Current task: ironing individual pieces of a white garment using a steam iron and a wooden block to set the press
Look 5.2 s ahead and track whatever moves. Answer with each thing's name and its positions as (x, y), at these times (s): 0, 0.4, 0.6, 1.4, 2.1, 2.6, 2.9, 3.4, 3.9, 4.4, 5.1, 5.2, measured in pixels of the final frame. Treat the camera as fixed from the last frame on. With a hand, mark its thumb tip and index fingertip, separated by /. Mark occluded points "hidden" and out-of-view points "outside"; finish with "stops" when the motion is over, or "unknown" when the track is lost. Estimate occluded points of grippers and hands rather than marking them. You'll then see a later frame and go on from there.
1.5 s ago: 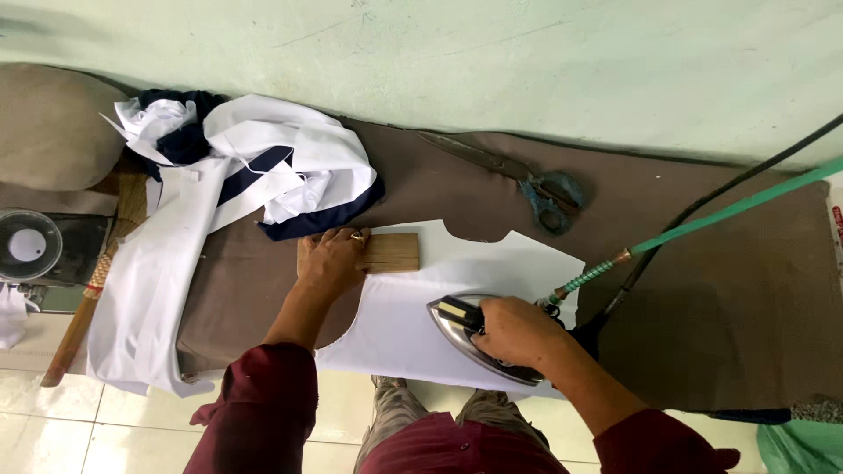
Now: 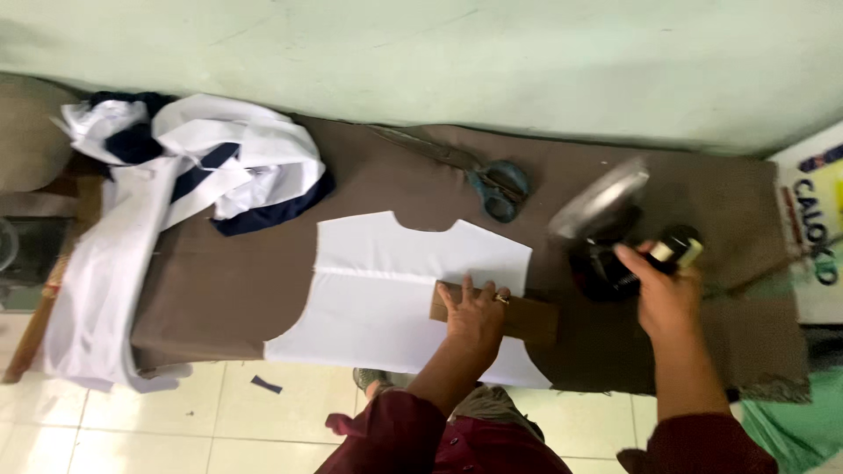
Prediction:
steam iron: (622, 240) (624, 245) (628, 246) (628, 246) (612, 234) (388, 316) (341, 277) (332, 274) (340, 304) (412, 312) (478, 286) (470, 293)
wooden block: (494, 312) (317, 287) (273, 277) (232, 249) stops
white garment panel with neckline: (411, 298) (411, 298) (411, 298) (420, 300) (417, 317) (412, 321) stops
left hand: (481, 334)/(502, 287) (324, 314)/(327, 266) (289, 300)/(280, 254) (308, 339)/(297, 343) (364, 318)/(334, 282) (322, 320)/(291, 296) (329, 326)/(283, 303) (334, 334)/(301, 310) (296, 344)/(268, 307) (338, 321)/(313, 291) (347, 323)/(327, 291) (356, 325)/(337, 290)
right hand: (625, 248)/(644, 252) (612, 288)/(632, 280) (569, 326)/(577, 328) (520, 361)/(532, 372) (606, 274)/(611, 273) (359, 321)/(389, 319) (308, 285)/(336, 273) (294, 271)/(329, 270) (295, 314)/(332, 310) (378, 300)/(410, 306) (457, 289)/(486, 287) (452, 304)/(476, 299)

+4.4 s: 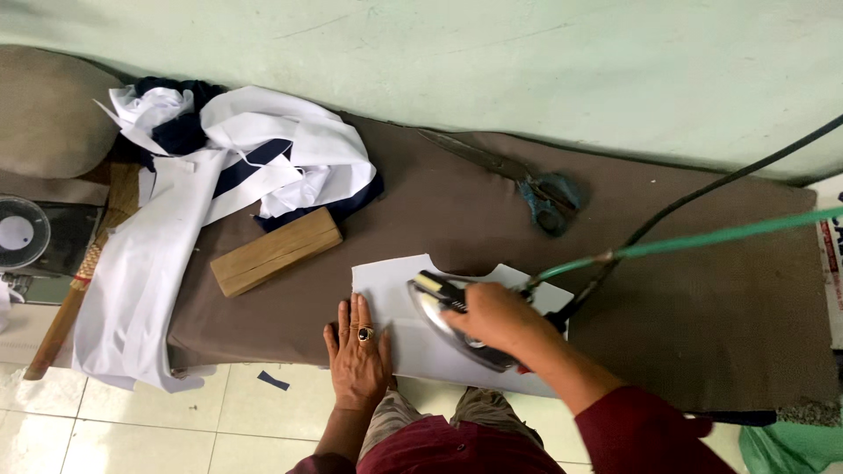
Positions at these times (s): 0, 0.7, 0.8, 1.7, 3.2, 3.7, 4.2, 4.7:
steam iron: (472, 327) (553, 303) (547, 310) (557, 334) (703, 303) (741, 303) (716, 307) (729, 320)
wooden block: (275, 252) (275, 252) (275, 252) (275, 252) (555, 340) (462, 287) (332, 284) (263, 277)
left hand: (387, 331)/(362, 298) (399, 334)/(377, 299) (408, 336)/(387, 299) (365, 306)/(346, 267) (565, 369)/(582, 327) (478, 307)/(477, 259) (361, 287)/(340, 243) (383, 274)/(373, 264)
right hand: (441, 314)/(471, 321) (523, 307)/(550, 305) (519, 322)/(541, 317) (523, 328)/(543, 336) (640, 283)/(654, 294) (690, 318)/(684, 334) (671, 345)/(696, 340) (563, 311)/(567, 302)

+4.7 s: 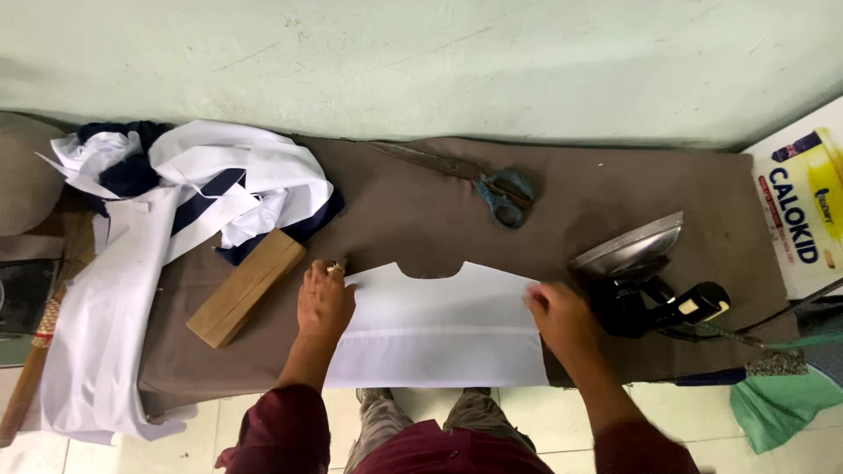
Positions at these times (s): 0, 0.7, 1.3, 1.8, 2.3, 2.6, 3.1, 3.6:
white garment panel with neckline: (435, 330) (415, 306) (408, 420) (335, 356) (349, 371) (389, 346) (358, 419) (392, 351)
left hand: (353, 288)/(343, 280) (303, 233)/(278, 249) (364, 268)/(376, 269) (188, 425)/(228, 261) (253, 288)/(263, 273) (285, 240)/(308, 218) (370, 304)/(376, 286) (381, 362)/(363, 346)
right hand: (531, 299)/(534, 290) (544, 232)/(547, 228) (459, 280)/(446, 273) (360, 221)/(371, 213) (472, 264)/(478, 240) (477, 226)/(485, 209) (385, 338)/(376, 289) (436, 257)/(423, 227)

